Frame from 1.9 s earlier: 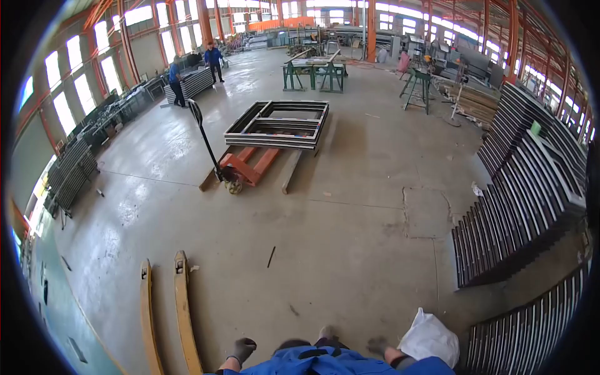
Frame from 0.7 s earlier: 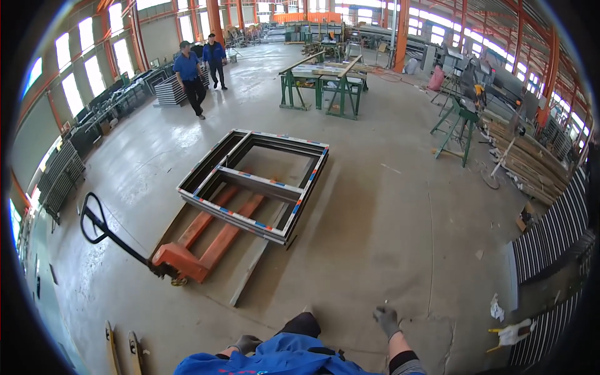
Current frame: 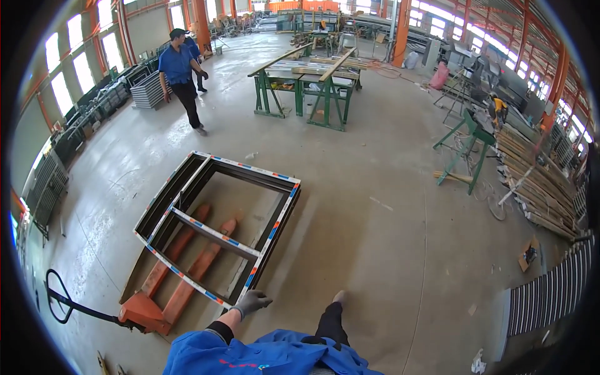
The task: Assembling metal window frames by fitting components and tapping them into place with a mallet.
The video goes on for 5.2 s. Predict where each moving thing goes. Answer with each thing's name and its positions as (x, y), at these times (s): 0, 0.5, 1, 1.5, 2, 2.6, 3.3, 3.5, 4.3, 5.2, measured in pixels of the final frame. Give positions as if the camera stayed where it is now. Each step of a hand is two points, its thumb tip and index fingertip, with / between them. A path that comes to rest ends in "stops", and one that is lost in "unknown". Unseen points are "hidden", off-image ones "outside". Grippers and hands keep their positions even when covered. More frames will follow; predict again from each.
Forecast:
left hand: (270, 303)/(266, 306) (290, 270)/(288, 271) (307, 196)/(303, 200) (319, 201)/(316, 209) (328, 190)/(326, 195) (324, 186)/(322, 192) (321, 187)/(319, 194) (315, 179)/(313, 186) (291, 152)/(291, 157) (255, 105)/(255, 107)
right hand: (357, 361)/(359, 358) (389, 216)/(389, 214) (378, 195)/(378, 195) (366, 167)/(365, 168) (363, 154)/(361, 154) (380, 120)/(378, 118) (370, 151)/(367, 150) (361, 147)/(359, 146) (329, 114)/(328, 116) (337, 132)/(342, 136)

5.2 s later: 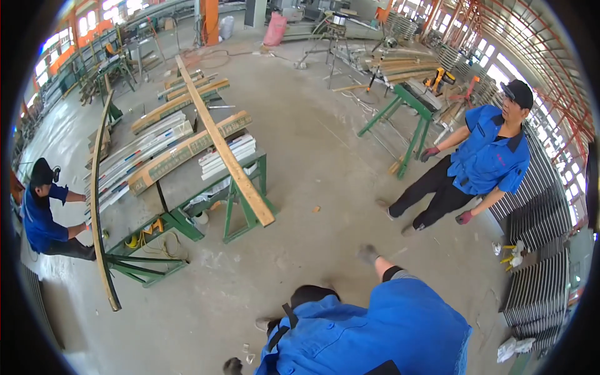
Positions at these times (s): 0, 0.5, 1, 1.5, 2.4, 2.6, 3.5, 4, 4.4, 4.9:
flat chisel with yellow handle: hidden hidden hidden hidden hidden hidden (79, 244) (87, 300) (121, 357) outside
left hand: (233, 358)/(233, 357) (184, 344)/(185, 342) (155, 346)/(158, 345) (132, 333)/(134, 331) (109, 304)/(112, 303) (99, 294)/(103, 291) (78, 243)/(83, 243) (77, 291)/(89, 295) (122, 348)/(131, 355) outside
right hand: (354, 256)/(359, 251) (269, 279)/(273, 273) (185, 267)/(184, 261) (179, 298)/(181, 289) (125, 280)/(131, 270) (125, 281)/(130, 270) (118, 278)/(122, 266) (92, 310)/(94, 306) (117, 357)/(120, 353) outside

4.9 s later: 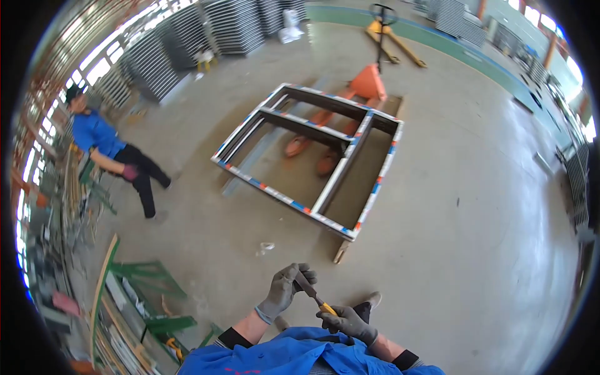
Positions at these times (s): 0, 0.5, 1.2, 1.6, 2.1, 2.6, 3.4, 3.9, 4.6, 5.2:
flat chisel with yellow handle: (316, 297) (449, 206) (474, 106) (457, 69) (438, 42) (406, 22) (365, 6) outside outside outside
left hand: (292, 265)/(308, 268) (438, 171)/(439, 183) (467, 93)/(466, 94) (446, 59)/(447, 63) (427, 36)/(430, 39) (398, 17)/(398, 19) (359, 1)/(360, 3) outside outside outside
right hand: (323, 315)/(318, 316) (454, 222)/(444, 227) (479, 113)/(475, 118) (463, 74)/(461, 79) (442, 42)/(442, 48) (410, 24)/(410, 26) (369, 9)/(368, 10) (360, 1)/(360, 1) outside outside

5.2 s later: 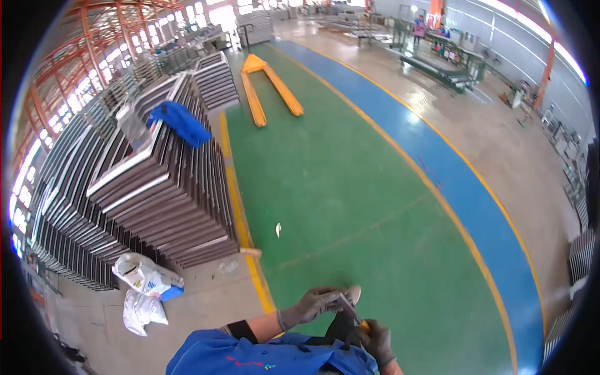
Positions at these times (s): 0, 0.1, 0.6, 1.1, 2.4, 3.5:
flat chisel with yellow handle: (355, 315) (363, 255) (401, 151) (400, 124) (344, 35) (339, 30)
left hand: (333, 294)/(343, 292) (340, 235)/(348, 234) (342, 112)/(345, 115) (347, 49)/(348, 55) (343, 35)/(344, 36) (337, 29)/(338, 31)
right hand: (354, 331)/(363, 322) (368, 272)/(374, 264) (402, 153)/(402, 159) (399, 124)/(401, 128) (348, 35)/(347, 35) (366, 39)/(367, 38)

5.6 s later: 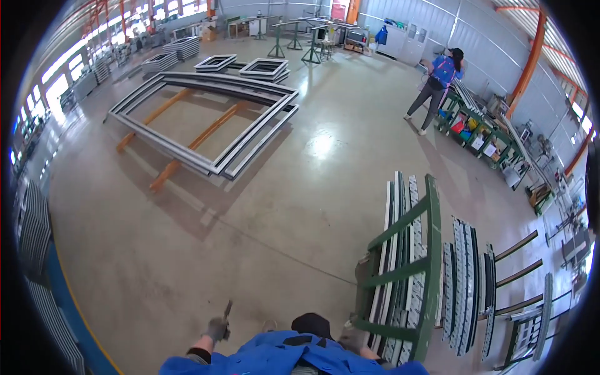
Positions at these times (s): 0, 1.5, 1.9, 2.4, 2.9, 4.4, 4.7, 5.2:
flat chisel with yellow handle: (226, 317) (335, 77) (338, 76) (352, 56) (352, 52) (362, 23) (359, 21) (355, 26)
left hand: (235, 319)/(235, 322) (335, 78)/(335, 79) (340, 75)/(338, 77) (352, 56)/(352, 57) (352, 52)/(352, 53) (363, 23)/(363, 24) (360, 21)/(360, 22) (355, 26)/(355, 26)
right hand: (344, 340)/(346, 341) (377, 95)/(377, 97) (380, 81)/(380, 83) (381, 74)/(382, 76) (380, 58)/(380, 59) (376, 43)/(376, 44) (370, 34)/(369, 35) (363, 26)/(362, 28)

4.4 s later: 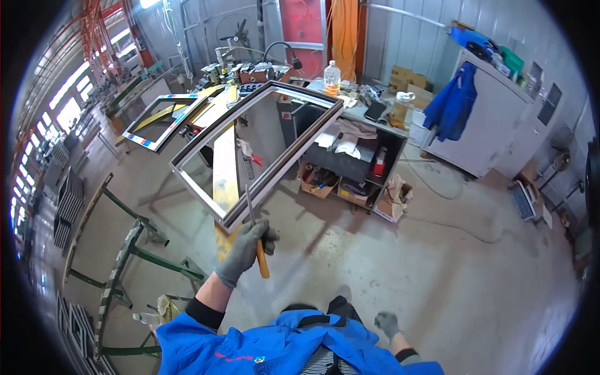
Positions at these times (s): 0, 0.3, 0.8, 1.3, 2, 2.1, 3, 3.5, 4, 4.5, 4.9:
flat chisel with yellow handle: (256, 232) (266, 141) (291, 122) (282, 123) (263, 146) (264, 150) (275, 154) (307, 144) (290, 222) (231, 267) (229, 264)
mallet with yellow head: (296, 110) (296, 110) (302, 108) (295, 107) (271, 121) (267, 124) (279, 127) (295, 120) (268, 154) (252, 200) (270, 225)
left hand: (261, 221)/(268, 233) (274, 137)/(280, 137) (292, 125)/(291, 116) (283, 128)/(283, 119) (271, 140)/(273, 146) (271, 144)/(273, 151) (285, 150)/(285, 155) (317, 141)/(315, 143) (297, 215)/(296, 217) (239, 275)/(231, 270) (233, 274)/(225, 266)
right hand: (376, 317)/(375, 318) (367, 200)/(367, 198) (331, 120)/(329, 125) (326, 115)/(326, 119) (324, 118)/(324, 122) (325, 121)/(324, 124) (325, 127)/(324, 130) (324, 132)/(318, 138) (276, 173)/(267, 177) (259, 218)/(252, 218) (278, 237)/(274, 235)

